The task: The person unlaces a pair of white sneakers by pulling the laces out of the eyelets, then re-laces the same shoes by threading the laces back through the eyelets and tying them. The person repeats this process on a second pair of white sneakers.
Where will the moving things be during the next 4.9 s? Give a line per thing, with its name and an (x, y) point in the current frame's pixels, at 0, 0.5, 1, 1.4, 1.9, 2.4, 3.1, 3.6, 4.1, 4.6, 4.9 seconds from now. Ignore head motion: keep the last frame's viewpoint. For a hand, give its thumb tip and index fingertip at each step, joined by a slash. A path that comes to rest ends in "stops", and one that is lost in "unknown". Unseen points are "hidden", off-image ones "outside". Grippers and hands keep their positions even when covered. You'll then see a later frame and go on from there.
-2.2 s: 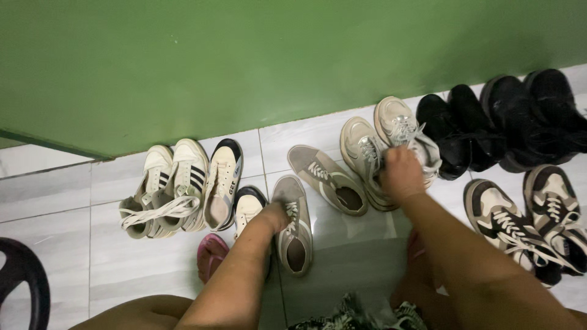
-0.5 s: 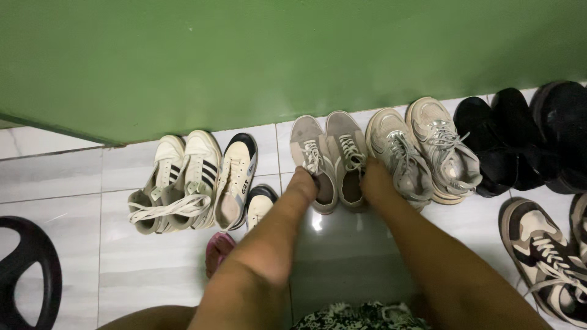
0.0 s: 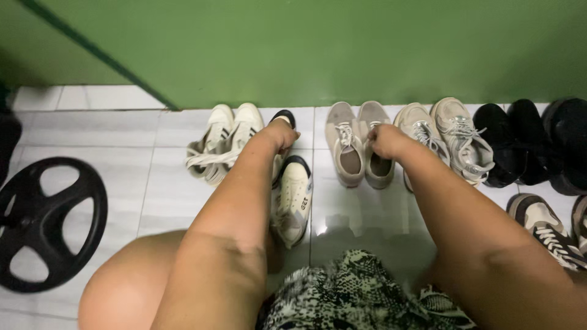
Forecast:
white sneaker with black toe cap: (293, 200) (293, 200) (302, 186) (324, 137) (357, 132) (364, 137) stops
white shoelace: hidden (293, 205) (301, 213) (331, 181) (356, 157) (365, 90) (401, 56) (438, 12) (500, 34) (384, 99) (406, 56)
left hand: (298, 135)/(287, 143) (279, 189)/(267, 180) (295, 199)/(295, 190) (314, 156)/(316, 149) (349, 152)/(342, 149) (354, 82)/(357, 84) (367, 62)/(374, 64) (411, 49)/(413, 66) (307, 54)/(308, 66) (403, 68)/(394, 85) (361, 72)/(351, 94)
right hand: (370, 145)/(371, 140) (338, 173)/(341, 173) (304, 205)/(308, 194) (336, 153)/(344, 131) (367, 143)/(374, 127) (378, 85)/(376, 87) (422, 25)/(415, 33) outside outside (403, 62)/(392, 64) (461, 39)/(455, 50)

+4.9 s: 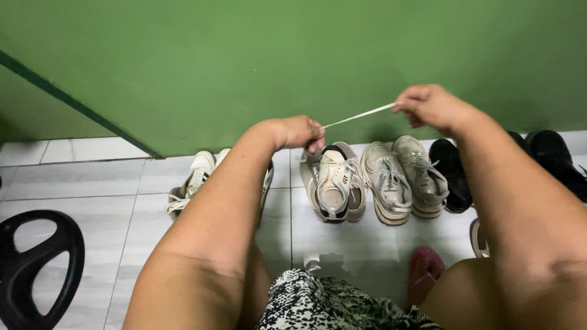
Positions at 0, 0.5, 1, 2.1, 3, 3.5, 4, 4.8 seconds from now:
white sneaker with black toe cap: (333, 183) (333, 183) (333, 183) (335, 190) (337, 197) (330, 202) (330, 196) (326, 202)
white shoelace: (359, 116) (343, 130) (347, 117) (358, 173) (306, 159) (304, 157) (323, 149) (321, 153)
left hand: (324, 131)/(317, 148) (327, 129)/(324, 140) (329, 120)/(329, 132) (331, 175)/(336, 161) (329, 195)/(323, 190) (313, 198)/(317, 184) (329, 188)/(329, 181) (329, 190)/(313, 184)
right hand: (398, 104)/(395, 112) (408, 121)/(411, 114) (365, 117)/(362, 126) (369, 167)/(364, 165) (352, 201)/(353, 203) (338, 217)/(343, 218) (352, 186)/(352, 185) (336, 187)/(337, 187)

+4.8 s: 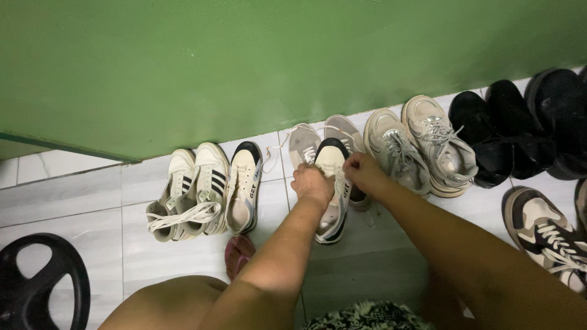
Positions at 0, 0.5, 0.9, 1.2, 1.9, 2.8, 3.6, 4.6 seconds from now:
left hand: (335, 178)/(315, 171) (340, 182)/(324, 177) (332, 174)/(322, 176) (328, 179)/(322, 174) (328, 178)/(325, 178) (328, 185)/(327, 180) (325, 187)/(324, 177) (330, 181)/(327, 181)

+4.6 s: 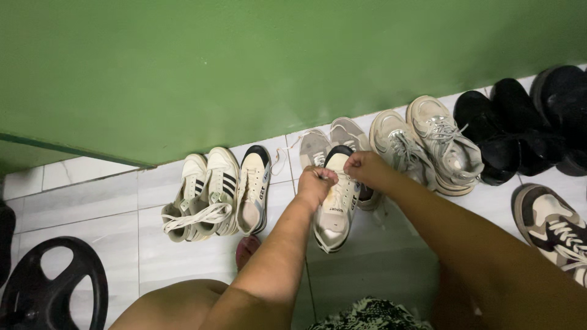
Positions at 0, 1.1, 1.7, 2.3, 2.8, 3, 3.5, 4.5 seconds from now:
white shoelace: (321, 132) (331, 145) (327, 153) (330, 134) (330, 134) (331, 135) (326, 136) (335, 136)
left hand: (337, 180)/(334, 180) (342, 170)/(337, 172) (318, 157)/(317, 158) (337, 167)/(334, 169) (337, 171)/(335, 171) (334, 174)/(331, 174) (332, 177)/(336, 176) (339, 180)/(340, 179)
right hand: (347, 172)/(347, 172) (340, 166)/(340, 168) (346, 173)/(347, 170) (350, 178)/(351, 179) (338, 179)/(343, 175) (338, 177)/(343, 177) (337, 178)/(345, 178) (360, 188)/(357, 182)

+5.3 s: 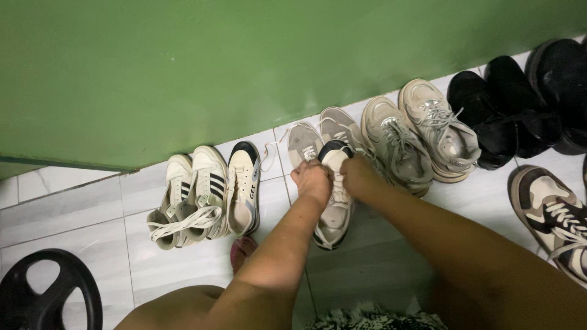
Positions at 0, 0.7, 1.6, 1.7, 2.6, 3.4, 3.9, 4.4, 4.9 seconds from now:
white sneaker with black toe cap: (336, 195) (333, 193) (333, 191) (331, 190) (335, 181) (331, 179) stops
white shoelace: (316, 129) (323, 126) (320, 143) (321, 147) (308, 133) (327, 129) (336, 154) (333, 159) (324, 150)
left hand: (329, 176)/(329, 173) (324, 172)/(326, 171) (324, 182)/(321, 177) (326, 180)/(318, 175) (328, 172)/(330, 162) (333, 164)/(335, 157) (331, 163)/(332, 154) (328, 168)/(332, 160) (325, 166)/(334, 161)
right hand: (347, 179)/(344, 175) (351, 177)/(346, 170) (345, 180)/(336, 175) (342, 182)/(336, 176) (331, 168)/(332, 165) (346, 166)/(343, 162) (344, 156)/(342, 154) (341, 162)/(337, 161) (348, 160)/(338, 157)

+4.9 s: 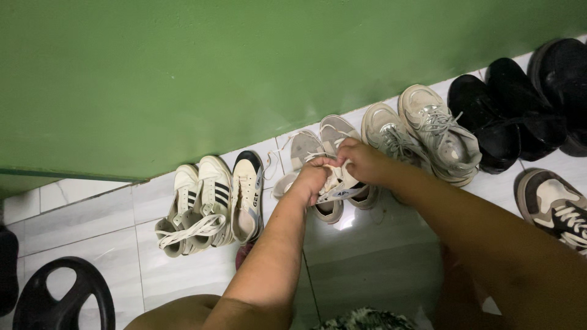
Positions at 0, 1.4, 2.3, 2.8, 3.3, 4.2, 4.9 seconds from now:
white sneaker with black toe cap: (332, 184) (331, 189) (333, 188) (335, 195) stops
white shoelace: (326, 157) (321, 145) (340, 174) stops
left hand: (327, 173)/(336, 168) (333, 194)/(332, 186) (331, 185)/(337, 179) (327, 187)/(334, 178) (330, 186)/(333, 178) (339, 194)/(334, 182) (337, 190)/(332, 179)
right hand: (350, 167)/(339, 164) (331, 164)/(330, 163) (349, 174)/(344, 173) (348, 171)/(343, 170) (340, 174)/(339, 171) stops

